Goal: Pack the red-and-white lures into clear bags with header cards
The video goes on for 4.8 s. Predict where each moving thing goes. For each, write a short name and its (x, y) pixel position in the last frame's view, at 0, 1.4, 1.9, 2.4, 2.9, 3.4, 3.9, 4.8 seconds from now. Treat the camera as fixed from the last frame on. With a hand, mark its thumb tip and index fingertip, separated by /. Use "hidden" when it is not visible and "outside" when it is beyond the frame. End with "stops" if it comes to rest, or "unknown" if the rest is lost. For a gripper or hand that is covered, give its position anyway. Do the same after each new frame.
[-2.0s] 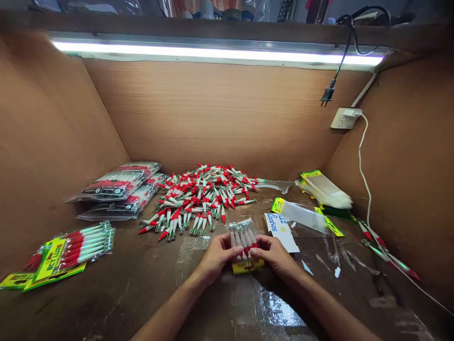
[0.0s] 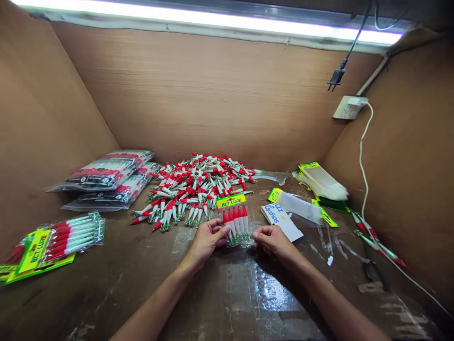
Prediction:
filled lure pack with yellow header: (235, 222) (61, 242) hidden hidden hidden hidden hidden hidden
stack of filled lure packs with yellow headers: (57, 246) (55, 256) hidden hidden hidden hidden hidden hidden
white card sleeve with blue lettering: (282, 223) (282, 223) (282, 223) (279, 220) (243, 227) (227, 236) (234, 234) (234, 237)
red-and-white lure: hidden hidden hidden hidden hidden (237, 183) (249, 190) (255, 211)
left hand: (232, 226)/(229, 223) (84, 234)/(79, 228) unknown
right hand: (253, 233)/(256, 243) (253, 245)/(249, 237) (254, 247)/(249, 238) (284, 234)/(286, 214) (249, 217)/(248, 227) (241, 190)/(240, 191) (250, 195)/(249, 195) (265, 217)/(260, 215)

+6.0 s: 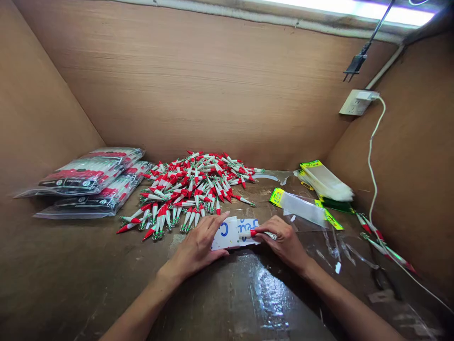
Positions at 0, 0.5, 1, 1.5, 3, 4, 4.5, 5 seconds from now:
white card sleeve with blue lettering: (235, 233) (231, 241) (237, 235) (238, 232) (234, 235) (233, 248) (233, 244) (233, 244)
red-and-white lure: (248, 234) (246, 247) (243, 246) (243, 242) (240, 246) (242, 255) stops
red-and-white lure: (244, 200) (244, 200) (241, 196) (252, 225) (239, 238) (242, 247) stops
red-and-white lure: hidden hidden hidden hidden (245, 175) (231, 221) (246, 223) (254, 235)
left hand: (225, 250)/(230, 215) (225, 258)/(235, 220) (224, 252)/(231, 215) (229, 250)/(227, 212) (223, 254)/(225, 213) (235, 235)/(236, 238) unknown
right hand: (258, 235)/(253, 232) (248, 235)/(244, 234) (246, 196)/(239, 190) (265, 223)/(262, 219) (247, 178)/(245, 178) (241, 231)/(236, 235) (256, 233)/(251, 234) (268, 235)/(265, 235)

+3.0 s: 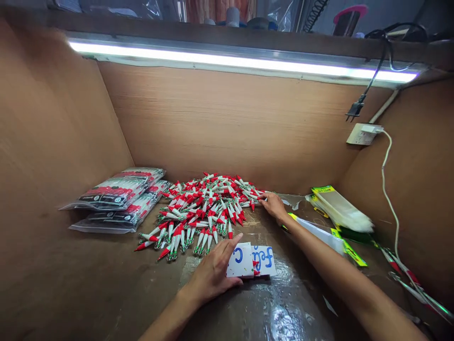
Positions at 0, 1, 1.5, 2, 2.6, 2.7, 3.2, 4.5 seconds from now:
white card sleeve with blue lettering: (250, 260) (250, 275) (250, 271) (250, 271) (246, 267) stops
red-and-white lure: (256, 274) (259, 285) (259, 284) (259, 284) (256, 276) stops
red-and-white lure: (256, 264) (259, 275) (258, 272) (258, 272) (256, 270) stops
red-and-white lure: (259, 197) (248, 245) (263, 249) (270, 263) (254, 264) stops
red-and-white lure: hidden hidden hidden hidden hidden hidden (257, 195) (277, 231)
left hand: (239, 282)/(242, 236) (253, 261)/(253, 264) unknown
right hand: (261, 201)/(259, 200) (259, 256)/(253, 261) (274, 260)/(268, 261) (285, 264)/(282, 264) (259, 262)/(253, 261) (260, 236)/(255, 236) (256, 195)/(257, 193) (286, 238)/(281, 242)

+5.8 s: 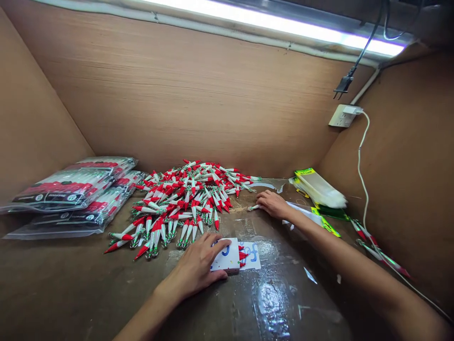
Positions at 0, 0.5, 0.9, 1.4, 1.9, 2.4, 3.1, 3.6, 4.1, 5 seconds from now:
white card sleeve with blue lettering: (233, 256) (234, 254) (234, 256) (234, 256) (234, 254) (232, 254) (239, 260) (253, 275) stops
red-and-white lure: (255, 207) (255, 213) (257, 220) (254, 233) (247, 241) (240, 242) (241, 242) hidden hidden hidden
clear bag with yellow header card: (302, 215) (302, 215) (302, 215) (302, 215) (302, 215) (302, 215) (296, 214) (293, 273) (267, 299) (196, 316)
left hand: (225, 274)/(232, 244) (225, 273)/(232, 243) (225, 274)/(232, 244) (225, 274)/(232, 244) (226, 272)/(232, 243) (226, 273)/(233, 243) (228, 276)/(234, 241) (268, 281)/(254, 219) (236, 266)/(231, 234) (204, 249)/(205, 253)
right hand: (259, 205)/(257, 205) (264, 226)/(257, 224) (265, 231)/(259, 230) (264, 240)/(261, 237) (258, 243)/(253, 242) (238, 242)/(235, 243) (295, 221)/(294, 225) (282, 272)/(275, 268) (262, 253)/(263, 253) unknown

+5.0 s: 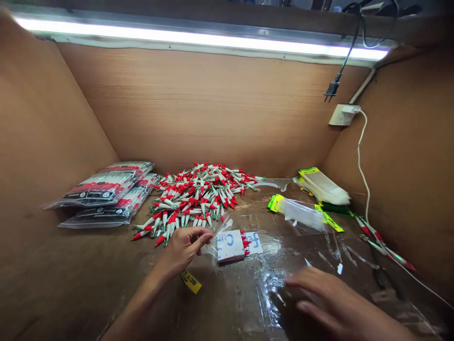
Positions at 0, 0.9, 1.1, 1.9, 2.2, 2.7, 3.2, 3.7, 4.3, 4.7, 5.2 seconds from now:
white card sleeve with blue lettering: (236, 245) (274, 263) (280, 270) (274, 283) (262, 275) (268, 280) (287, 302) (269, 287) (257, 287) (263, 287) (256, 238)
clear bag with yellow header card: (204, 254) (211, 265) (213, 266) (214, 265) (216, 265) (215, 265) (224, 268) (223, 271) (229, 272) (230, 275) (234, 263)
left hand: (211, 234)/(213, 239) (225, 279)/(233, 269) (235, 277)/(233, 267) (244, 284)/(253, 273) (246, 295)/(256, 277) (238, 282)/(243, 281) (243, 287)/(249, 284) (254, 302)/(263, 287) (266, 320)/(271, 294) (251, 298)/(254, 259) (253, 237)/(255, 242)

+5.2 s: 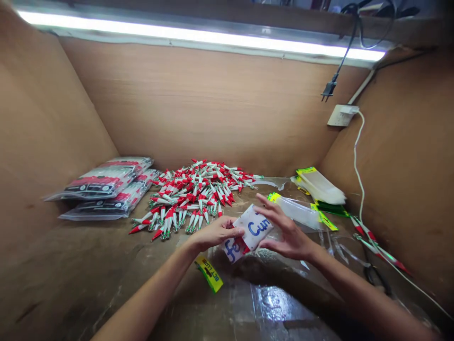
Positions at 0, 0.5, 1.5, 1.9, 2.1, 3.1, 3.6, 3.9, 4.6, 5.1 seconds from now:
white card sleeve with blue lettering: (248, 232) (239, 211) (224, 221) (225, 212) (215, 202) (266, 196) (270, 193) stops
clear bag with yellow header card: (226, 254) (229, 235) (224, 257) (224, 238) (221, 232) (231, 258) (241, 234) (247, 235) (249, 247) (252, 238)
left hand: (247, 232)/(249, 238) (237, 206)/(242, 202) (219, 230)/(243, 220) (231, 227)/(234, 206) (224, 218)/(231, 204) (225, 222)/(239, 203) (233, 214)/(241, 210) (248, 228)/(248, 226) (252, 232)/(257, 235) (253, 235)/(250, 228)
right hand: (262, 246)/(255, 213) (246, 207)/(241, 184) (233, 216)/(219, 196) (236, 204)/(237, 171) (244, 197)/(244, 172) (269, 195)/(278, 182) (248, 229)/(248, 233) (254, 225)/(256, 230) (260, 227)/(254, 229) (254, 229)/(253, 231)

